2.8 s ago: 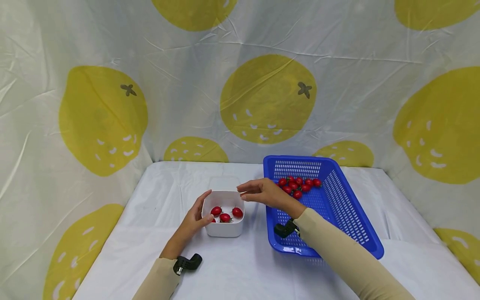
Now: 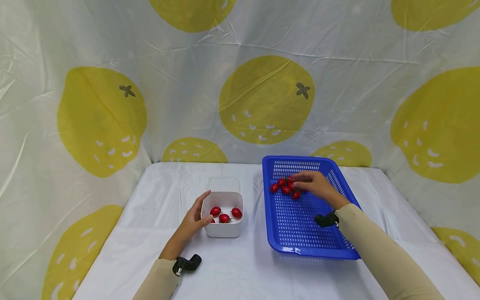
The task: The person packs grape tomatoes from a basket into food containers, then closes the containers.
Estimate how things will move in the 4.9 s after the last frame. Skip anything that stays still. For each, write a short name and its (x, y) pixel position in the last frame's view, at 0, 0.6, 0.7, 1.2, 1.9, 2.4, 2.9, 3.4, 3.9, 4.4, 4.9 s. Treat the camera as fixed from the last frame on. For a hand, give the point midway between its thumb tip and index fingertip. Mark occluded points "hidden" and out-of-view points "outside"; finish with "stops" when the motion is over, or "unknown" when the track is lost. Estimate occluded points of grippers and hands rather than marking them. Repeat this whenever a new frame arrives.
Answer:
red grape tomato: (296, 195) (296, 195) (296, 195) (296, 195) (296, 197) (295, 198) (293, 192) (291, 187) (283, 184) (275, 181) (262, 183)
right hand: (299, 181) (301, 188) (301, 189) (301, 192) (301, 198) (300, 198) (298, 192) (296, 189) (288, 187) (280, 183) (268, 184)

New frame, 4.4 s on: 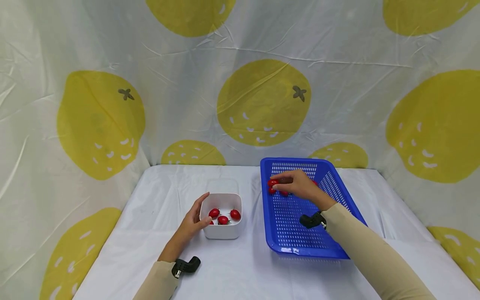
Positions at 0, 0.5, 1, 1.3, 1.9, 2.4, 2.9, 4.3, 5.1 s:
red grape tomato: (273, 182) (260, 184) (251, 188) (245, 189) (240, 195) (238, 197) (233, 206) (222, 218) (222, 218)
right hand: (278, 184) (266, 185) (256, 188) (250, 190) (244, 196) (243, 197) (242, 197) (243, 195) (265, 181)

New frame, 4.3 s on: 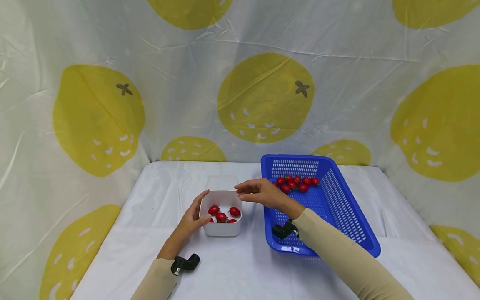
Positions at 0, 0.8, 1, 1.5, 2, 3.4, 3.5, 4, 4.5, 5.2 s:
right hand: (242, 194) (265, 180) (270, 179) (278, 178) (285, 177) (288, 187) (288, 189) stops

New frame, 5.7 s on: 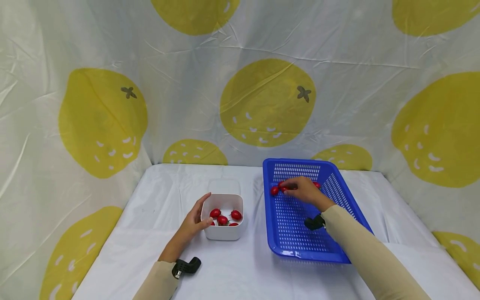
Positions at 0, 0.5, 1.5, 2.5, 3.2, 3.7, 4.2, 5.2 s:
red grape tomato: (284, 189) (281, 183) (260, 182) (245, 191) (242, 196) (241, 196) (235, 221) (235, 221)
right hand: (289, 190) (285, 183) (264, 182) (249, 190) (246, 196) (245, 196) (245, 197) (248, 192)

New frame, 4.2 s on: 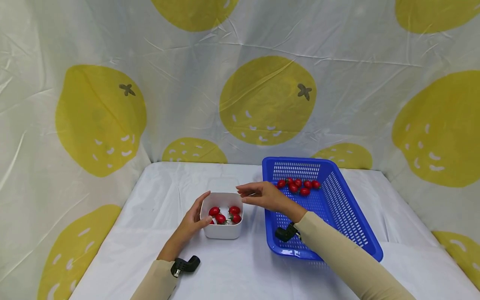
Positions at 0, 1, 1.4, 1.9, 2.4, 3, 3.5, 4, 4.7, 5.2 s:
right hand: (244, 196) (248, 191) (262, 183) (280, 178) (295, 177) (304, 182) (307, 186) (307, 191) stops

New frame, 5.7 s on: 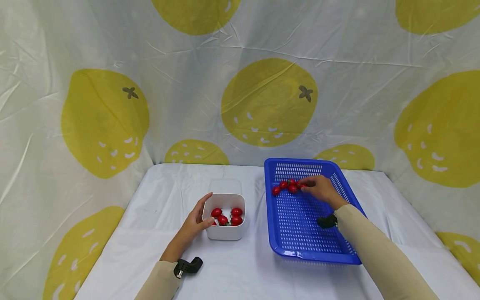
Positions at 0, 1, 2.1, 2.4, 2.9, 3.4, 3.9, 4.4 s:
red grape tomato: (301, 185) (289, 180) (267, 179) (263, 181) (255, 183) (248, 191) (246, 195) (244, 197)
right hand: (307, 186) (293, 179) (272, 178) (267, 179) (258, 182) (251, 189) (249, 194) (248, 197)

